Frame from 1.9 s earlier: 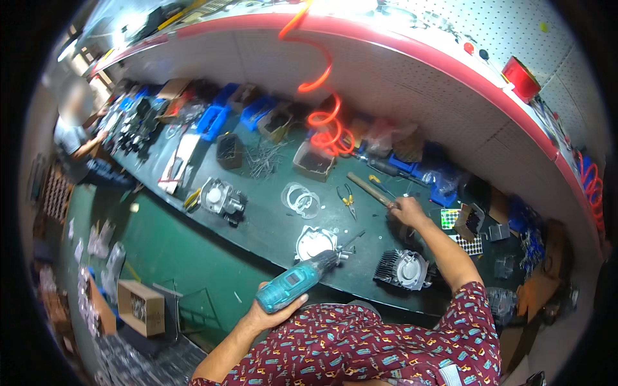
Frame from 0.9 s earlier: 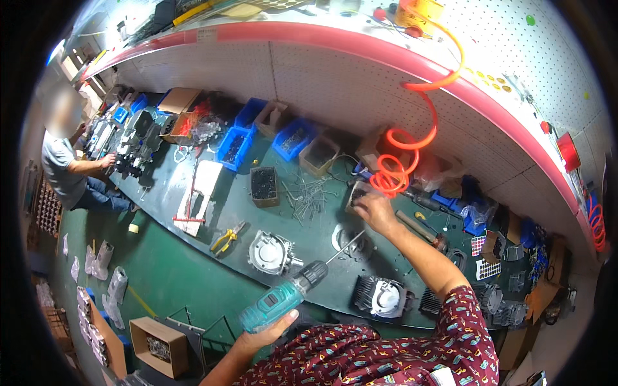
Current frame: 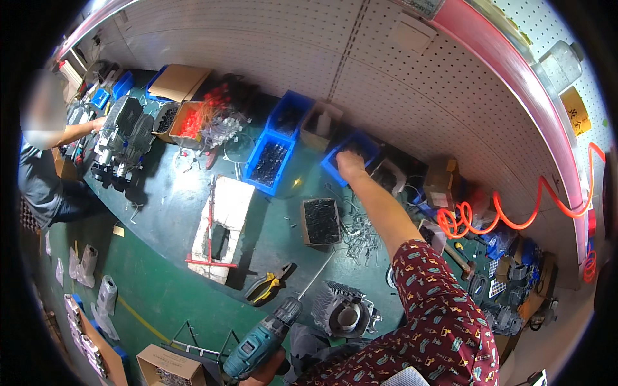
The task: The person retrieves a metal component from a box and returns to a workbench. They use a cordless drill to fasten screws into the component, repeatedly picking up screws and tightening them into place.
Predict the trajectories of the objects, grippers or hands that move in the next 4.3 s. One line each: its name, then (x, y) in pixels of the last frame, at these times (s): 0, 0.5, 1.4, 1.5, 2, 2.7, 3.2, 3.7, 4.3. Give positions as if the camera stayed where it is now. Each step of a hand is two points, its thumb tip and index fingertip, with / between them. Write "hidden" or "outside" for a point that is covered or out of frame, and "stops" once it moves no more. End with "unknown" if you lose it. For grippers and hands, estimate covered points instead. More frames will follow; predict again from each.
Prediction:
teal cordless drill: (259, 345) (258, 342) (251, 337) (251, 337) (363, 350) (450, 349) (468, 340) (487, 320) (498, 311)
left hand: (280, 353)/(272, 339) (280, 351)/(274, 337) (272, 347)/(267, 336) (269, 346)/(268, 335) (374, 359)/(371, 345) (447, 364)/(444, 353) (465, 352)/(465, 341) (483, 333)/(485, 324) (496, 323)/(495, 315)
right hand: (343, 163)/(341, 162) (341, 162)/(339, 163) (346, 163)/(345, 158) (354, 170)/(352, 165) (458, 305)/(452, 299) (486, 336)/(483, 335) (486, 316)/(485, 312) (472, 292)/(470, 284) (480, 296)/(483, 286)

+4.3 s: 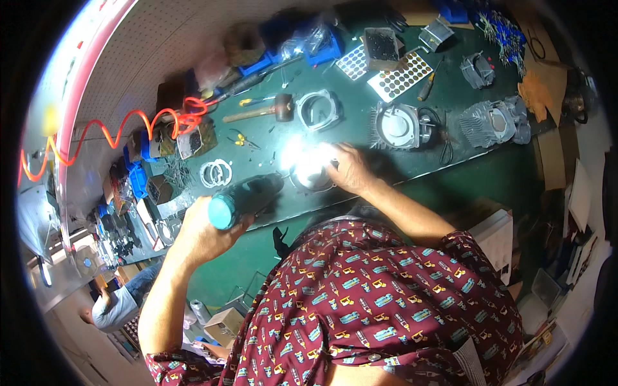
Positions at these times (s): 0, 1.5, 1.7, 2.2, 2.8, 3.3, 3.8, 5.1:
teal cordless drill: (239, 202) (219, 209) (219, 213) (215, 219) (268, 196) (273, 226) (262, 242) (243, 289)
left hand: (248, 224)/(243, 209) (234, 228)/(237, 201) (230, 228)/(231, 216) (223, 236)/(217, 230) (288, 216)/(283, 197) (300, 232)/(292, 221) (290, 238)/(280, 225) (253, 286)/(252, 285)
right hand: (326, 160)/(321, 142) (307, 168)/(301, 150) (305, 168)/(298, 150) (301, 169)/(298, 151) (407, 129)/(408, 122) (386, 90)/(384, 85) (360, 110)/(354, 107) (249, 168)/(247, 168)

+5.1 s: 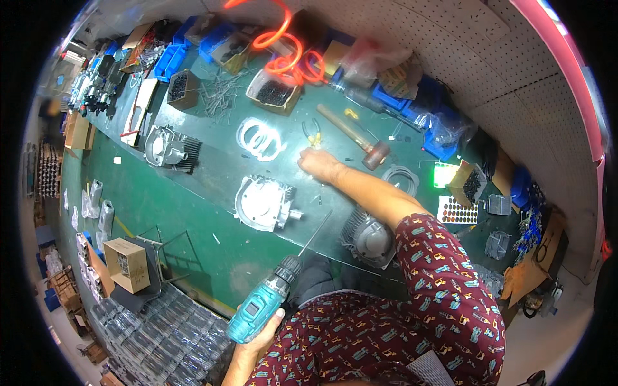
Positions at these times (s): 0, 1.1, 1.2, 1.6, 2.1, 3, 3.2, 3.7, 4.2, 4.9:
teal cordless drill: (261, 305) (381, 273) (392, 275) (415, 269) (422, 244) (494, 218) (494, 216) (502, 228) (454, 259) (468, 236)
left hand: (281, 310)/(275, 306) (387, 295)/(388, 278) (398, 296)/(397, 279) (419, 293)/(411, 277) (420, 270)/(420, 255) (487, 234)/(491, 218) (488, 233)/(490, 217) (495, 247)/(499, 228) (450, 284)/(452, 261) (464, 258)/(470, 238)
right hand: (310, 166)/(308, 164) (475, 254)/(474, 247) (479, 255)/(477, 248) (480, 257)/(474, 253) (474, 236)/(480, 226) (453, 223)/(454, 210) (453, 223)/(453, 210) (458, 221)/(465, 207) (461, 226)/(460, 223) (479, 222)/(475, 216)

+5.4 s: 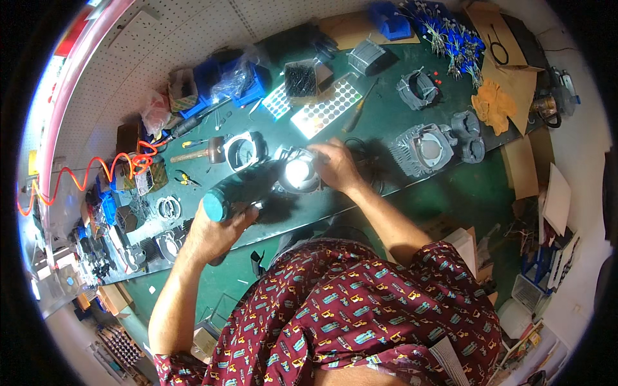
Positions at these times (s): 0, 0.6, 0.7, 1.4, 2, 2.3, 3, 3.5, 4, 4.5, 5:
teal cordless drill: (236, 192) (267, 151) (266, 154) (247, 164) (233, 244) (231, 253) (236, 276) (231, 260) (247, 251) (233, 228) (258, 240)
left hand: (254, 213)/(252, 190) (259, 173)/(255, 149) (256, 176)/(251, 155) (239, 191)/(235, 167) (251, 258)/(246, 244) (249, 265)/(242, 254) (257, 281)/(246, 272) (248, 267)/(242, 261) (253, 263)/(240, 252) (251, 244)/(246, 231) (249, 254)/(244, 239)
right hand: (315, 161)/(312, 148) (315, 162)/(311, 149) (314, 162)/(310, 150) (327, 147)/(325, 135) (334, 174)/(328, 168) (321, 173)/(317, 176) (304, 178)/(277, 142) (300, 179)/(277, 148) (296, 181)/(276, 150) (295, 183)/(273, 152) (294, 189)/(269, 161)

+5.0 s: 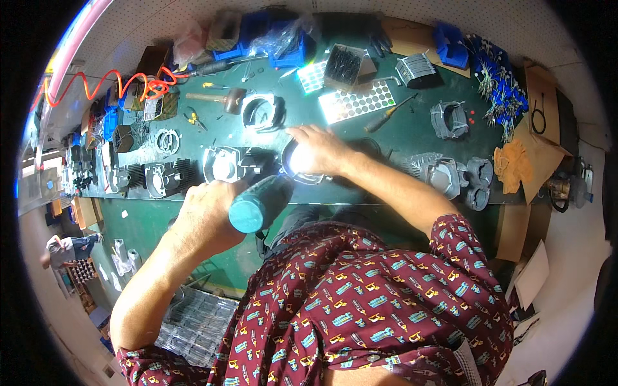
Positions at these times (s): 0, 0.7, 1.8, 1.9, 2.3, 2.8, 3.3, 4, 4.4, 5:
teal cordless drill: (258, 206) (256, 209) (247, 203) (243, 204) (227, 196) (200, 204) (207, 206) (191, 202) (223, 194) (240, 159)
left hand: (243, 217)/(242, 200) (245, 222)/(242, 207) (251, 221)/(242, 211) (249, 222)/(240, 210) (245, 215)/(241, 197) (227, 226)/(221, 201) (232, 227)/(224, 207) (215, 222)/(211, 206) (241, 212)/(240, 189) (241, 181)/(236, 163)
right hand: (304, 166)/(290, 129) (304, 163)/(292, 123) (305, 158)/(291, 121) (305, 159)/(291, 121) (305, 159)/(292, 121) (318, 134)/(316, 122) (323, 134)/(315, 129) (311, 138)/(303, 128) (310, 161)/(318, 123) (306, 162)/(310, 127)

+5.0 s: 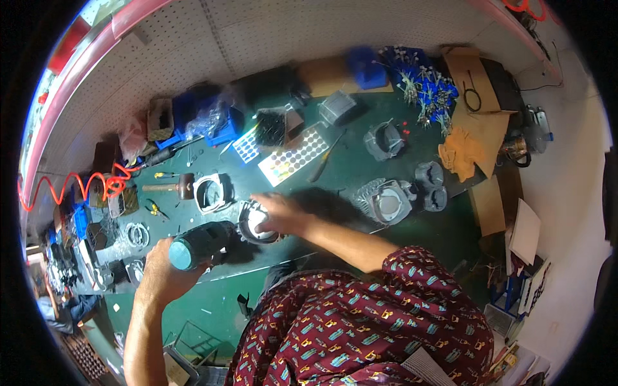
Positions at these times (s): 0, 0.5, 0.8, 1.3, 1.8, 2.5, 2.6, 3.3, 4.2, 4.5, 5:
teal cordless drill: (198, 247) (197, 241) (199, 246) (192, 272) (181, 302) (156, 335) (158, 335) (144, 290) (177, 253) (190, 245) (209, 219)
left hand: (204, 266)/(196, 252) (202, 260)/(196, 244) (210, 263)/(203, 251) (212, 287)/(205, 273) (195, 310)/(182, 298) (161, 334)/(157, 327) (163, 335)/(160, 328) (158, 295)/(154, 288) (197, 266)/(194, 257) (207, 256)/(203, 245) (210, 234)/(206, 222)
right hand: (260, 229)/(254, 195) (257, 231)/(250, 197) (258, 228)/(250, 197) (262, 228)/(255, 194) (208, 198)/(204, 184) (153, 179)/(155, 178) (153, 179)/(155, 178) (170, 213)/(168, 211) (259, 176)/(256, 174) (253, 173)/(254, 160) (252, 179)/(248, 170)

